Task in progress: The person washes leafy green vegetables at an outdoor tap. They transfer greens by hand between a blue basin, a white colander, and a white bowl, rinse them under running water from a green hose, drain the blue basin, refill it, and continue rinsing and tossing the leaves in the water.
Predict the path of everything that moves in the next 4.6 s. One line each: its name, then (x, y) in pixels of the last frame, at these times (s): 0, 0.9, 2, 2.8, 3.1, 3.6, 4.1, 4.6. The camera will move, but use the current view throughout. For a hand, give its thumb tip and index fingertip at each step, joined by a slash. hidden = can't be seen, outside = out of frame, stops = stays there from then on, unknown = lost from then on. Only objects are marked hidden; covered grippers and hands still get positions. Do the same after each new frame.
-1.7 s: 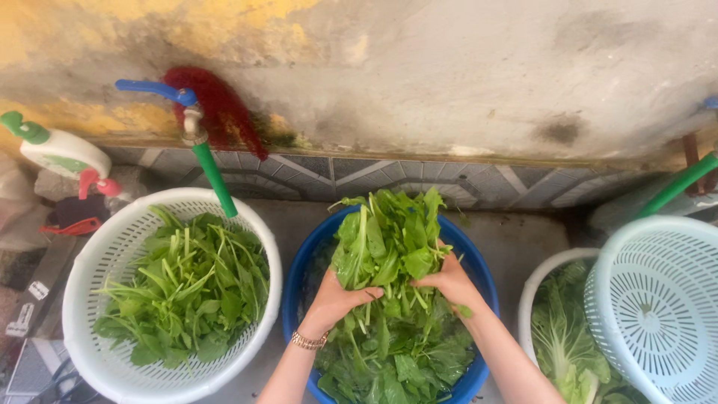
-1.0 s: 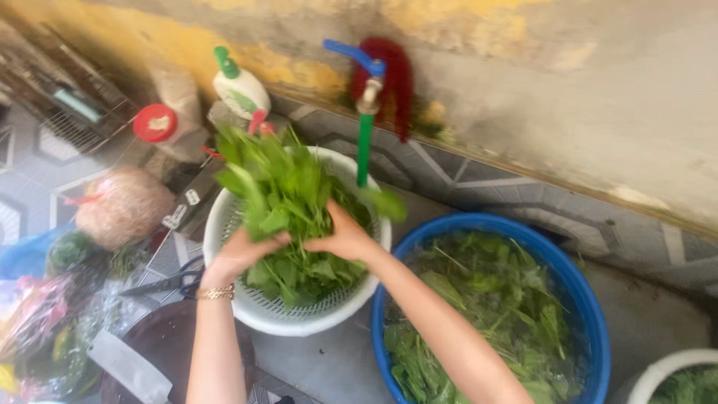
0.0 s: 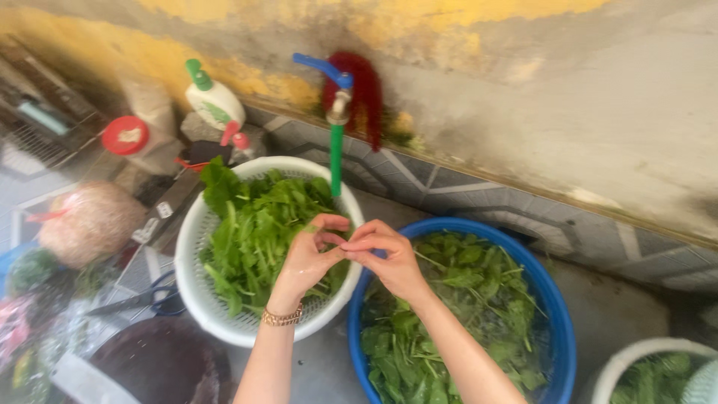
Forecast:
bunch of leafy greens: (454, 320) (445, 323) (440, 328) (431, 334) (433, 331) (476, 319) (443, 324) (451, 328)
left hand: (351, 249)/(347, 223) (425, 283)/(418, 252) (438, 362)/(427, 321) (410, 381)/(403, 377) (433, 386)/(432, 377) (429, 313)/(435, 302) (411, 310)/(388, 263) (423, 332)/(425, 318)
right hand: (347, 256)/(343, 246) (478, 297)/(505, 272) (443, 353)/(455, 317) outside/(472, 365) (443, 377)/(441, 353) (547, 327)/(536, 306) (494, 347)/(518, 307) (491, 328)/(493, 316)

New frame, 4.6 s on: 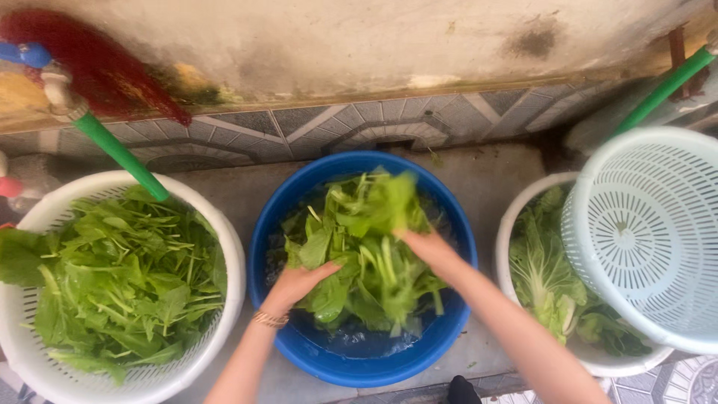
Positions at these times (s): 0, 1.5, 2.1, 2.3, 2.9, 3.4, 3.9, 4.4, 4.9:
bunch of leafy greens: (365, 247) (362, 268) (364, 222) (374, 207) (311, 83) (119, 255) (117, 284) stops
bunch of leafy greens: hidden hidden hidden hidden (389, 286) (389, 286) (367, 260) (373, 277) (378, 298)
left hand: (333, 267)/(334, 252) (336, 267)/(306, 244) (336, 250)/(344, 242) (301, 225)/(312, 225) (339, 264)/(344, 247) (352, 263)/(341, 247) (318, 244)/(312, 247) (347, 253)/(329, 230) (361, 285)/(347, 287)
right hand: (391, 231)/(396, 217) (377, 243)/(387, 211) (370, 257)/(379, 224) (398, 235)/(402, 208) (352, 161)/(357, 113) (165, 295)/(154, 243) (316, 197)/(316, 194) (360, 241)/(364, 209) (387, 295)/(403, 259)

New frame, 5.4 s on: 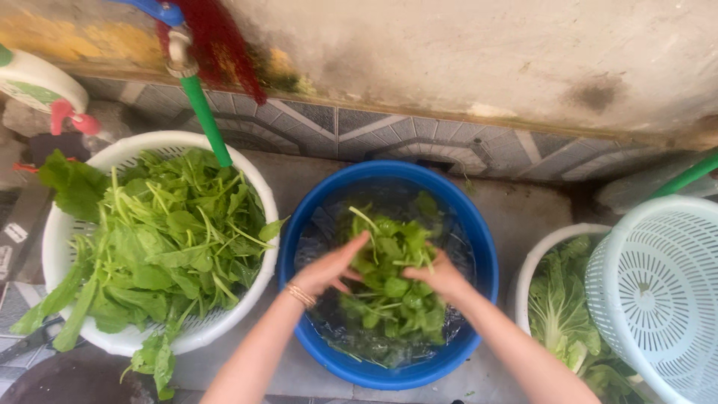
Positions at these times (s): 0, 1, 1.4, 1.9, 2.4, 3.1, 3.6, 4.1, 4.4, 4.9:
bunch of leafy greens: (393, 275) (124, 196) (158, 232) stops
bunch of leafy greens: hidden (396, 234) (396, 234) (390, 284) (391, 285) (402, 313) (404, 324) (380, 270) (380, 276) (393, 238)
left hand: (357, 244)/(358, 242) (378, 277)/(376, 260) (382, 280)/(376, 268) (394, 279)/(391, 263) (357, 257)/(351, 252) (387, 296)/(384, 294) (388, 306)/(405, 309) (352, 268)/(341, 258) (365, 263)/(374, 265) (355, 260)/(349, 252)
right hand: (404, 273)/(407, 244) (169, 227)/(153, 164) (172, 219)/(138, 165) (322, 195)/(306, 185) (415, 248)/(407, 237) (391, 291)/(397, 262) (392, 314)/(398, 293) (398, 270)/(396, 241) (378, 270)/(373, 266) (394, 239)/(395, 231)

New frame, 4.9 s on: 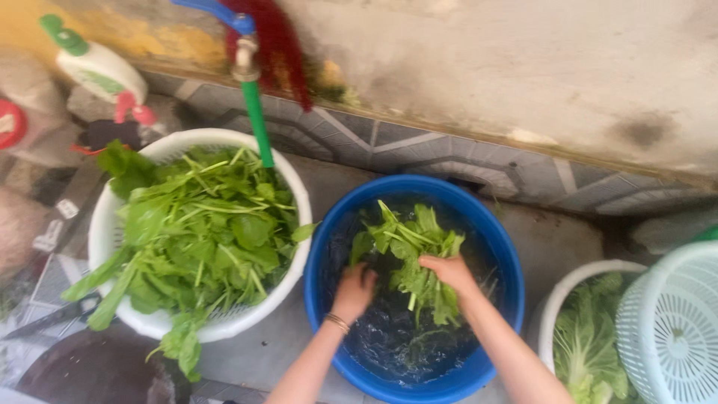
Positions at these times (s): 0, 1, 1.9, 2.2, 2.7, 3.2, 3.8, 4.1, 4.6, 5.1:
bunch of leafy greens: (417, 256) (199, 234) (199, 234) (199, 234) (199, 234) (199, 234) (199, 234) (199, 234) hidden hidden
small handful of green leaves: hidden hidden (458, 291) (409, 282) (402, 243) (426, 299) (468, 249) (436, 300) (299, 229) (201, 232)
left hand: (377, 274)/(372, 264) (358, 275)/(360, 260) (367, 288)/(369, 289) (355, 333)/(351, 327) (386, 288)/(394, 266) (416, 276)/(431, 282) (375, 263)/(375, 261) (394, 294)/(393, 300) (153, 232)/(170, 222) (330, 246)/(335, 239)
right hand: (419, 258)/(420, 249) (426, 238)/(427, 221) (452, 292)/(459, 269) (404, 287)/(402, 277) (412, 247)/(415, 245) (427, 279)/(418, 288) (474, 268)/(473, 264) (428, 297)/(421, 293) (280, 244)/(286, 220) (373, 211)/(375, 211)

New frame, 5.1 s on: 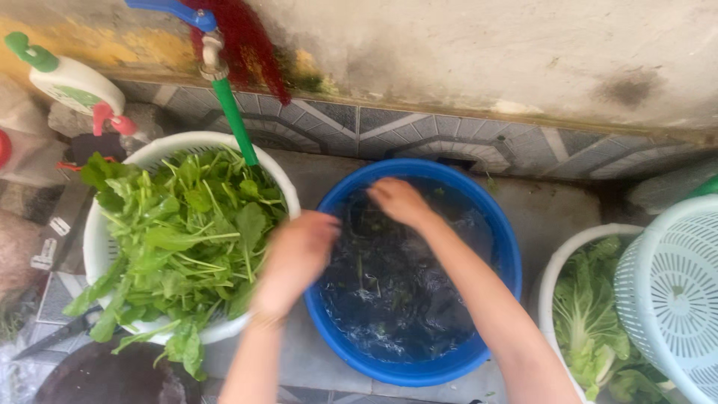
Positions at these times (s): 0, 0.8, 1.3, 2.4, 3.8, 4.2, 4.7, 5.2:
left hand: (323, 235)/(328, 228) (421, 323)/(421, 324) (288, 254)/(288, 250) (380, 323)/(377, 305) (183, 231)/(177, 225) (122, 272)/(97, 254) (375, 291)/(374, 294) (379, 331)/(380, 330)
right hand: (364, 197)/(367, 197) (400, 285)/(402, 296) (359, 201)/(358, 203) (434, 317)/(439, 316) (296, 167)/(292, 166) (227, 193)/(220, 188) (435, 302)/(425, 291) (416, 244)/(408, 240)

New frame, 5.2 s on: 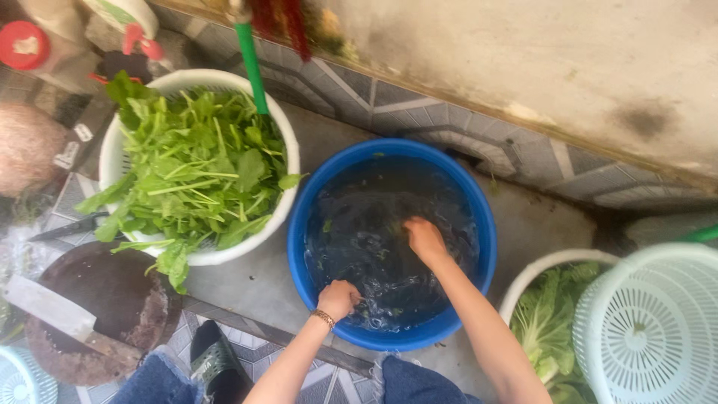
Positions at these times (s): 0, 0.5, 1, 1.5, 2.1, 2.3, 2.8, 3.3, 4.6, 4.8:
blue plastic basin: (392, 245) (392, 245) (392, 245) (392, 245) (392, 245) (392, 245) (392, 245) (400, 248) (407, 228) (401, 228)
left hand: (354, 302)/(355, 301) (309, 227)/(309, 212) (321, 217)/(318, 201) (361, 276)/(366, 263) (329, 270)/(323, 258) (315, 275)/(305, 263) (332, 303)/(324, 302) (349, 317)/(345, 316) (346, 269)/(340, 256) (338, 265)/(331, 254)
right hand: (408, 231)/(401, 225) (375, 276)/(371, 272) (391, 218)/(388, 213) (376, 201)/(374, 194) (337, 206)/(331, 192) (328, 213)/(324, 211) (299, 192)/(290, 182) (421, 350)/(409, 332) (441, 322)/(440, 304) (458, 221)/(449, 187)

